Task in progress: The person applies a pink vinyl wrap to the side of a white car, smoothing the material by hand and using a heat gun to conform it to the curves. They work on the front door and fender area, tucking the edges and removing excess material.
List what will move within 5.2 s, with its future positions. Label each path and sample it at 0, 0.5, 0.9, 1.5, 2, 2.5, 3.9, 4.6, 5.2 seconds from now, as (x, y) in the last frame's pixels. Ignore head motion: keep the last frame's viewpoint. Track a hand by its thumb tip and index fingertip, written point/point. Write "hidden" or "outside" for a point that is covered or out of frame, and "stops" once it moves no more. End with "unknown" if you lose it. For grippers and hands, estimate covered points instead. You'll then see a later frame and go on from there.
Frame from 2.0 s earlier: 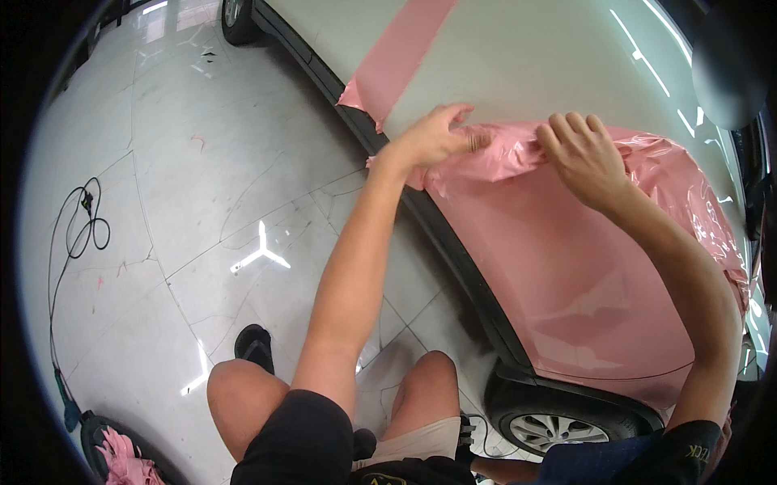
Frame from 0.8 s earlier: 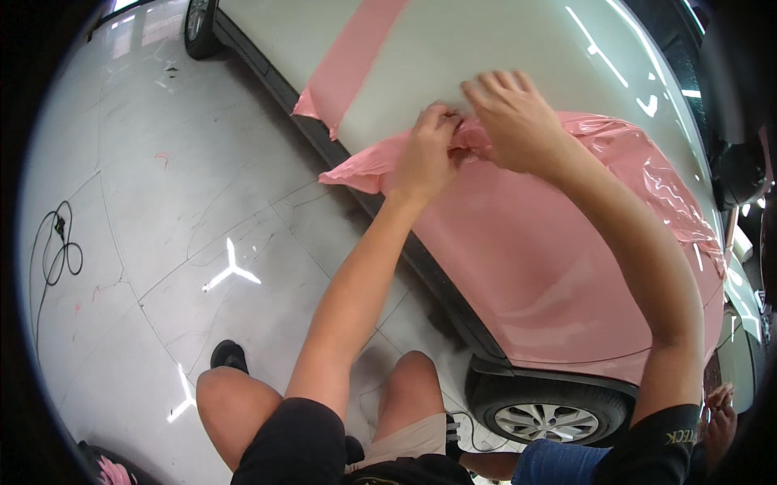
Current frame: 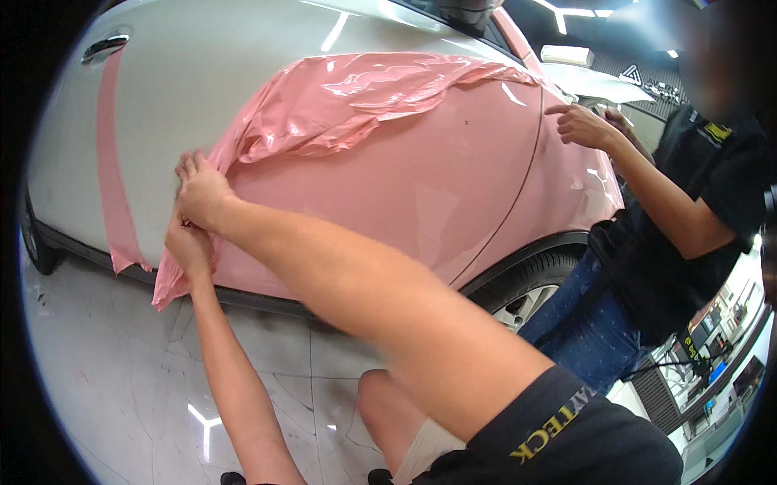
large crumpled pink vinyl wrap sheet: (297, 121) (324, 125) (346, 106) (443, 59) (431, 68) (293, 101) outside stops
white car front door: (267, 139) (267, 139) (267, 139) (267, 139) (267, 139) (267, 139) (207, 185) (199, 141) (201, 147)
left hand: (192, 212)/(184, 192) (204, 218)/(198, 216) (208, 235)/(206, 231) (210, 237)/(191, 231) (237, 219)/(214, 199) (232, 266)/(204, 238) unknown
right hand: (188, 209)/(182, 183) (194, 220)/(196, 207) (205, 237)/(202, 229) (439, 230)/(433, 202) (505, 213)/(531, 194) (512, 213)/(536, 197) outside (427, 412)/(422, 425) (473, 442)/(475, 459)

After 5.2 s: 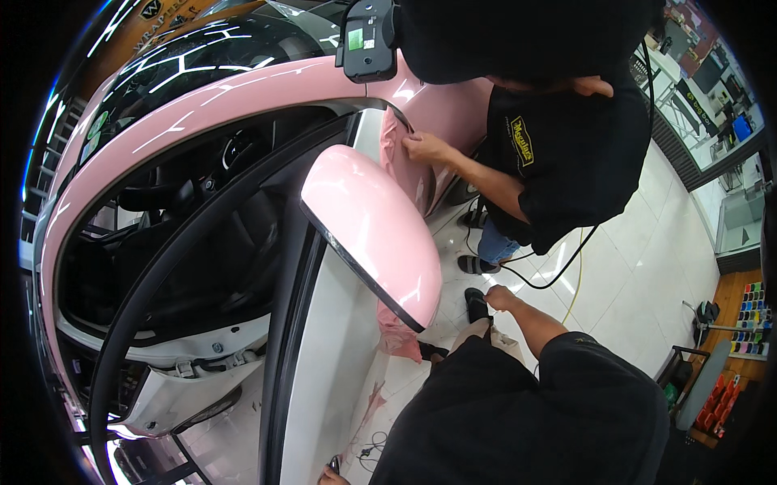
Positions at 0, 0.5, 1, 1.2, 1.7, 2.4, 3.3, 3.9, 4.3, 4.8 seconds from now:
white car front door: (334, 327) (336, 324) (335, 326) (338, 327) (339, 329) (340, 325) (337, 323) (344, 315) (335, 311) (339, 331)
right hand: (483, 297)/(490, 301) (482, 301)/(486, 301) (487, 301)/(491, 303) (486, 302)/(489, 303) (487, 300)/(490, 302) (487, 300)/(491, 300) (489, 301)/(492, 303) (500, 308)/(502, 307) (617, 201)/(618, 203) (619, 119)/(620, 121)

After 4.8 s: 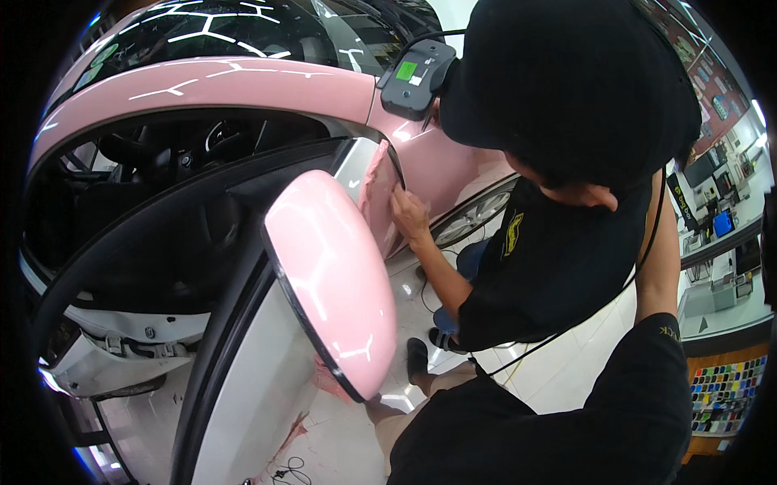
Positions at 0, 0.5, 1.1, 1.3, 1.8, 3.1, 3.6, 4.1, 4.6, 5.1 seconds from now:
large crumpled pink vinyl wrap sheet: (374, 194) (374, 194) (374, 194) (374, 194) (374, 194) (374, 194) (374, 194) (374, 194) (374, 194) (284, 304)
white car front door: (273, 364) (255, 381) (246, 383) (255, 365) (258, 333) (245, 308) (239, 294) (235, 276) (234, 279) (236, 285)
left hand: outside outside outside (229, 481)/outside (203, 454)/(206, 461) (168, 403)/(170, 410) (156, 379)/(157, 387) (143, 346)/(146, 353) (149, 348)/(143, 351) (284, 331)/(255, 327)
right hand: (603, 206)/(603, 208) (594, 266)/(588, 268) (541, 352)/(535, 361) (510, 382)/(510, 389) (471, 383)/(471, 385) (453, 408)/(453, 409) (458, 408)/(457, 409) (466, 417)/(466, 419) (459, 421)/(459, 422) (351, 359)/(351, 354)

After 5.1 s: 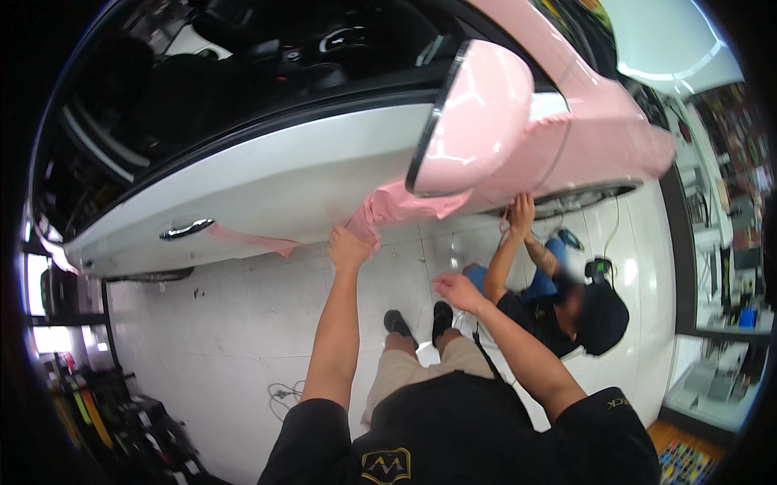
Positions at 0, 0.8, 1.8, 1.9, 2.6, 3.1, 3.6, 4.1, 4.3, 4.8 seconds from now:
large crumpled pink vinyl wrap sheet: (407, 206) (365, 237) (379, 253) (380, 251) (411, 283) (404, 263) (425, 275) (423, 298) (431, 301) (371, 246)
left hand: (373, 240)/(340, 228) (327, 242)/(332, 247) (340, 242)/(328, 237) (342, 241)/(329, 237) (370, 255)/(369, 257) (368, 282)/(367, 282) (369, 280)/(368, 278) (386, 271)/(385, 274) (395, 283)/(393, 286) (394, 307)/(392, 311)
right hand: (438, 287)/(436, 283) (362, 248)/(365, 239) (339, 232)/(328, 235) (339, 231)/(329, 234) (363, 243)/(357, 246) (366, 241)/(352, 245) (356, 238)/(346, 234) (366, 236)/(354, 235) (378, 243)/(367, 243) (386, 248)/(376, 251)

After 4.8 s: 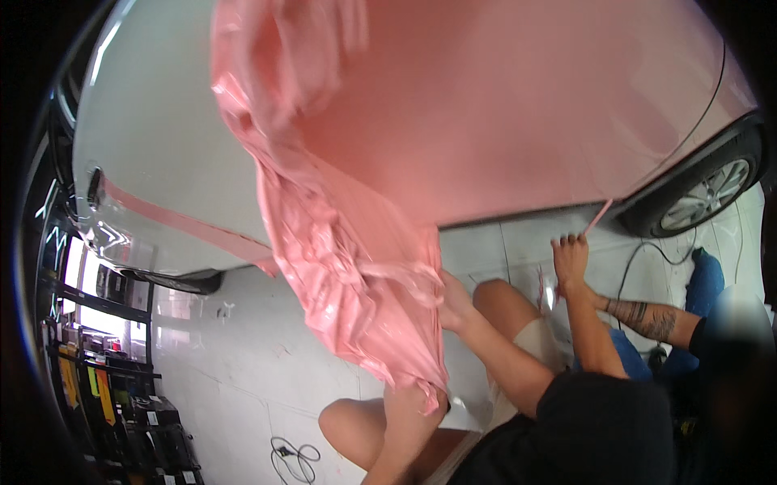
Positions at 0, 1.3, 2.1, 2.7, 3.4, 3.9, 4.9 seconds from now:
large crumpled pink vinyl wrap sheet: (316, 206) (340, 92) (338, 109) (325, 106) (317, 69) (322, 10) (331, 16)
left hand: (433, 390)/(428, 398) (415, 326)/(413, 323) (431, 365)/(430, 370) (427, 361)/(414, 340) (333, 194)/(309, 182) (385, 182)/(325, 181) (361, 147)/(357, 151)
right hand: (435, 266)/(415, 271) (322, 269)/(356, 213) (383, 117)/(406, 13) (273, 26)/(264, 38) (359, 141)/(354, 104) (326, 134)/(323, 139) (315, 153)/(313, 147)

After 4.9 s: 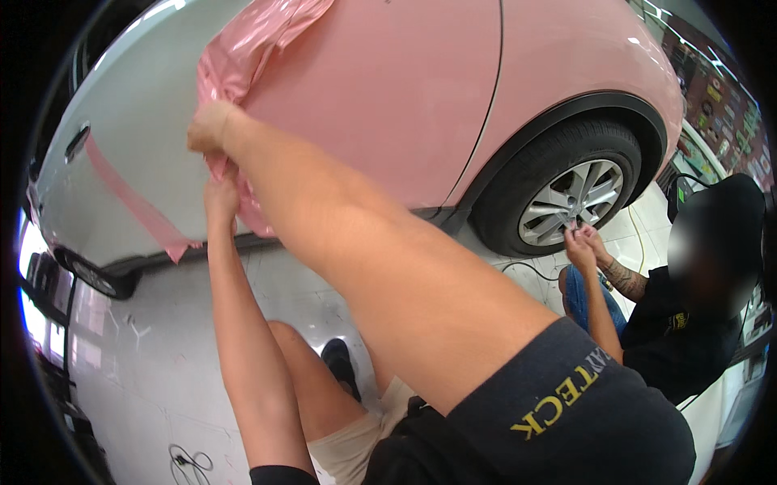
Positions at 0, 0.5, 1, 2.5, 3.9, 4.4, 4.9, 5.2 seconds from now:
large crumpled pink vinyl wrap sheet: (237, 73) (247, 82) (283, 89) (281, 43) (266, 97) (315, 37) (321, 34) (338, 35)
left hand: (236, 155)/(238, 162) (254, 178)/(254, 184) (272, 196)/(263, 196) (244, 143)/(235, 142) (261, 166)/(219, 156) (267, 130)/(258, 120) (277, 141)/(275, 129) (308, 161)/(290, 134)
right hand: (209, 152)/(210, 150) (225, 171)/(225, 168) (253, 187)/(254, 181) (230, 95)/(227, 97) (253, 75)/(236, 87) (260, 86)/(254, 90) (285, 86)/(280, 91) (318, 90)/(309, 99)

